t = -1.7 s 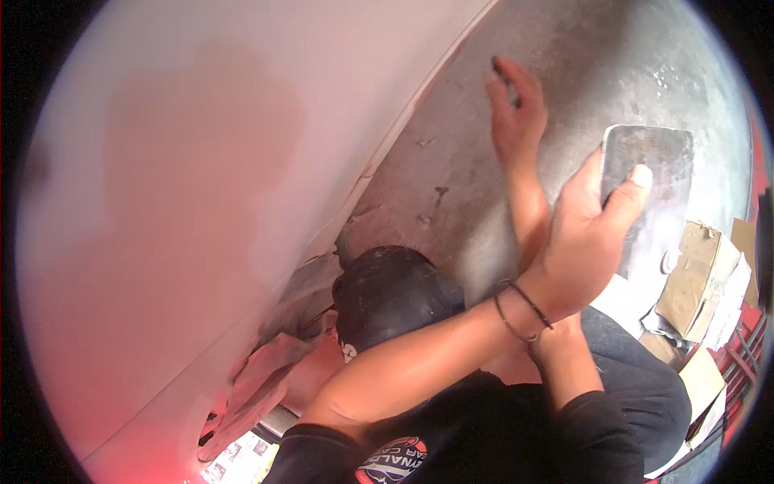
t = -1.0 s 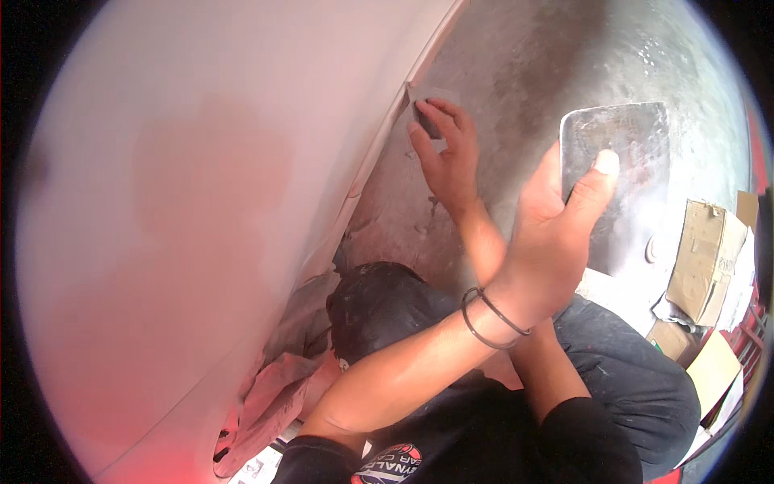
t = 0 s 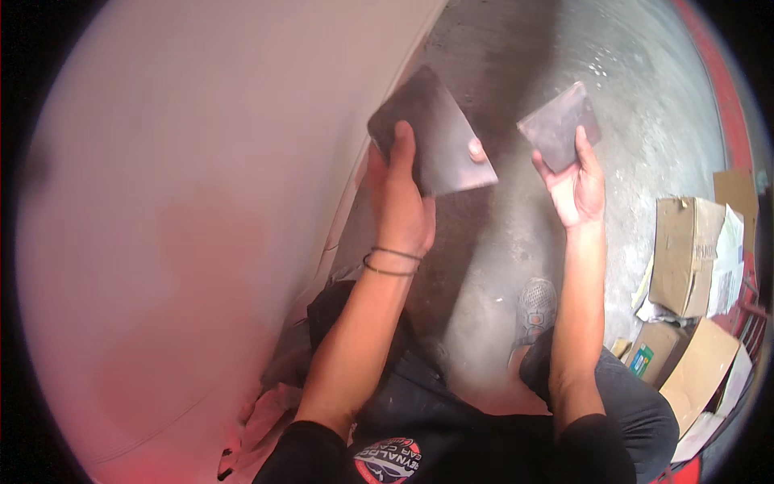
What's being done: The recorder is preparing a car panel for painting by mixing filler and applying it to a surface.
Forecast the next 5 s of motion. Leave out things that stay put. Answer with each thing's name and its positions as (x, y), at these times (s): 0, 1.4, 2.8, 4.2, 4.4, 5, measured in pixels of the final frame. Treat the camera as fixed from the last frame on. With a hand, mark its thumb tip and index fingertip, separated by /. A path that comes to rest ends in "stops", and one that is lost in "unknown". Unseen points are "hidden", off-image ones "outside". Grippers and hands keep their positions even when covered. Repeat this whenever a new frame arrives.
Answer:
large metal filler spreader: (433, 136) (575, 186) (460, 154) (325, 413) stops
small metal filler spreader: (560, 127) (634, 168) (512, 138) (469, 32) (465, 27) (481, 24)
left hand: (400, 126)/(405, 110) (570, 149)/(570, 138) (444, 142)/(438, 143) (307, 403)/(301, 400) (309, 407)/(299, 402) (316, 408)/(309, 407)
right hand: (592, 132)/(564, 116) (660, 200)/(639, 159) (523, 156)/(504, 138) (477, 39)/(468, 32) (459, 36)/(459, 20) (474, 29)/(470, 12)

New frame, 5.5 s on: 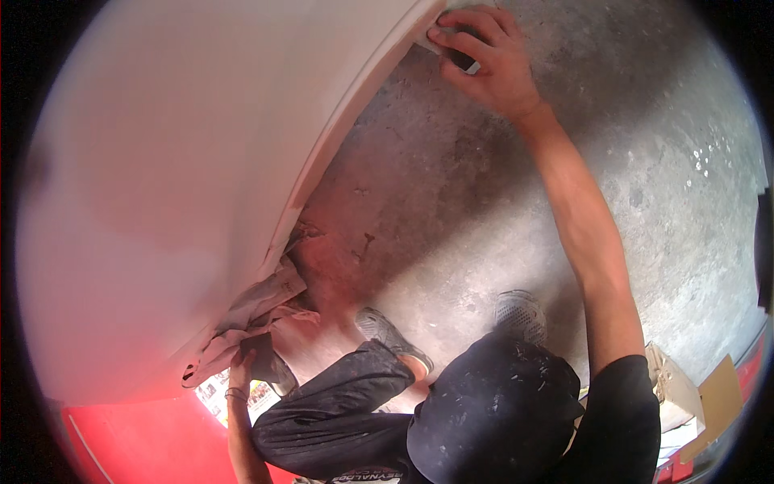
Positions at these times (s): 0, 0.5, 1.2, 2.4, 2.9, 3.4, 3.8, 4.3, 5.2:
large metal filler spreader: (260, 359) (261, 358) (260, 353) (344, 327) (358, 340) (190, 461) (169, 442) hidden hidden
small metal filler spreader: (450, 48) (463, 45) (456, 55) (358, 344) (411, 368) outside (393, 362) (344, 268) (320, 203)
left hand: (253, 351)/(254, 344) (255, 352)/(256, 345) (253, 347)/(251, 339) (324, 327)/(344, 309) (344, 338)/(361, 315) (171, 465)/(142, 438) (159, 444)/(148, 437) unknown
right hand: (457, 57)/(442, 27) (467, 55)/(457, 23) (461, 63)/(446, 38) (381, 369)/(347, 358) (423, 392)/(403, 368) outside/(326, 482) (451, 423)/(442, 350) (360, 280)/(355, 252) (312, 220)/(326, 189)

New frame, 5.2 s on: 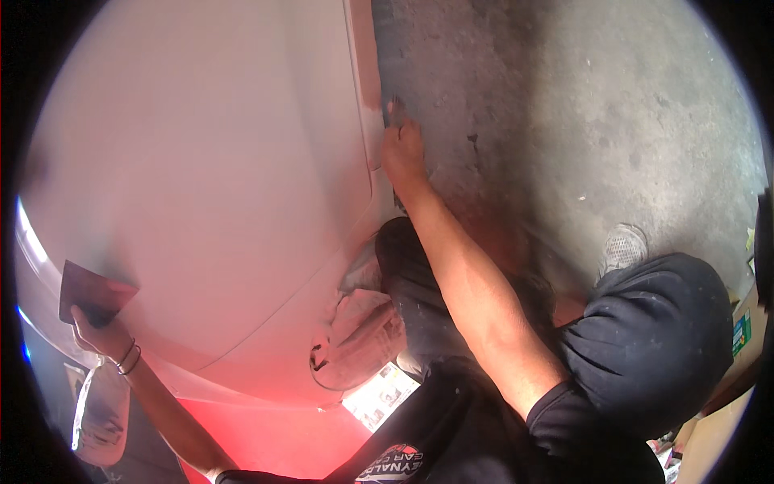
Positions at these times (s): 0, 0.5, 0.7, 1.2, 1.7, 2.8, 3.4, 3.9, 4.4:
small metal filler spreader: (394, 115) (403, 113) (398, 112) (386, 121) (387, 107) (365, 134) (387, 101) (360, 108) (403, 129)
right hand: (392, 127)/(396, 107) (391, 133)/(393, 116) (393, 128)/(392, 122) (381, 134)/(382, 113) (379, 118)/(384, 101) (363, 151)/(373, 120) (374, 113)/(390, 91) (359, 133)/(375, 97) (394, 145)/(404, 114)

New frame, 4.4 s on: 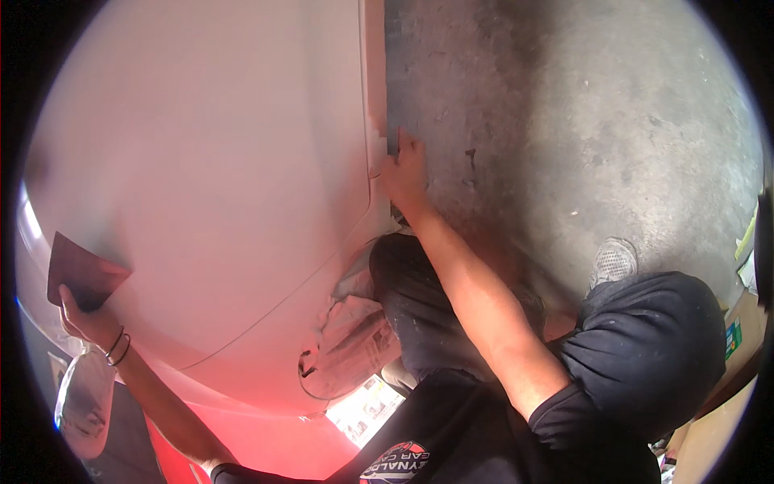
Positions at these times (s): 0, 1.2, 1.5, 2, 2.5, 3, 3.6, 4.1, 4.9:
large metal filler spreader: (85, 273) (77, 300) (76, 296) (81, 285) (83, 291) hidden hidden hidden (390, 249)
small metal filler spreader: (400, 142) (406, 119) (414, 127) (411, 131) (417, 135) (437, 167) (433, 173) (465, 174) (382, 325)
left hand: (80, 284)/(65, 283) (78, 312)/(60, 309) (82, 303)/(59, 298) (84, 310)/(65, 304) (95, 293)/(78, 283) (161, 282)/(148, 271) (205, 262)/(197, 250) (227, 268)/(221, 248) (370, 253)/(382, 224)
right hand: (391, 157)/(402, 127) (404, 119)/(404, 105) (420, 134)/(420, 122) (418, 134)/(409, 121) (414, 135)/(410, 124) (436, 170)/(436, 160) (456, 163)/(429, 153) (500, 189)/(479, 135) (414, 354)/(381, 332)

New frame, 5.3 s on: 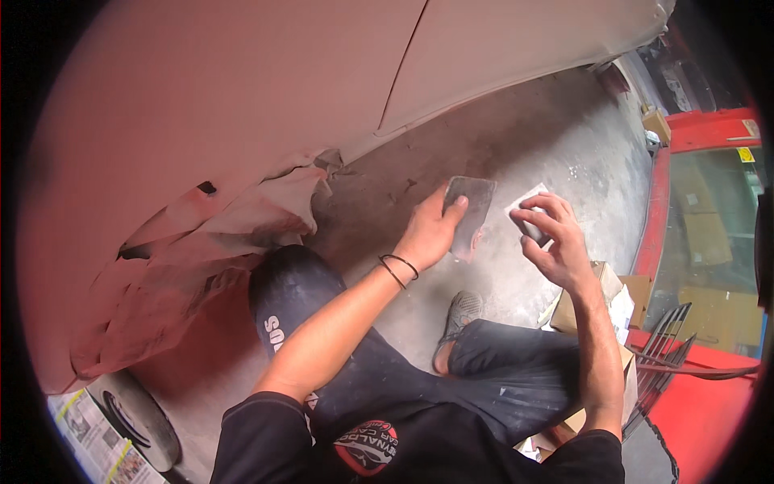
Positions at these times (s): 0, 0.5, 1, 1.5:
large metal filler spreader: (469, 215) (444, 179) (458, 201) (488, 217)
small metal filler spreader: (530, 215) (483, 256) (511, 221) (528, 232)
left hand: (461, 200)/(458, 189) (447, 180)/(432, 159) (453, 183)/(456, 182) (473, 199)/(492, 235)
right hand: (530, 242)/(517, 217) (483, 278)/(463, 259) (511, 258)/(501, 230) (529, 256)/(529, 225)

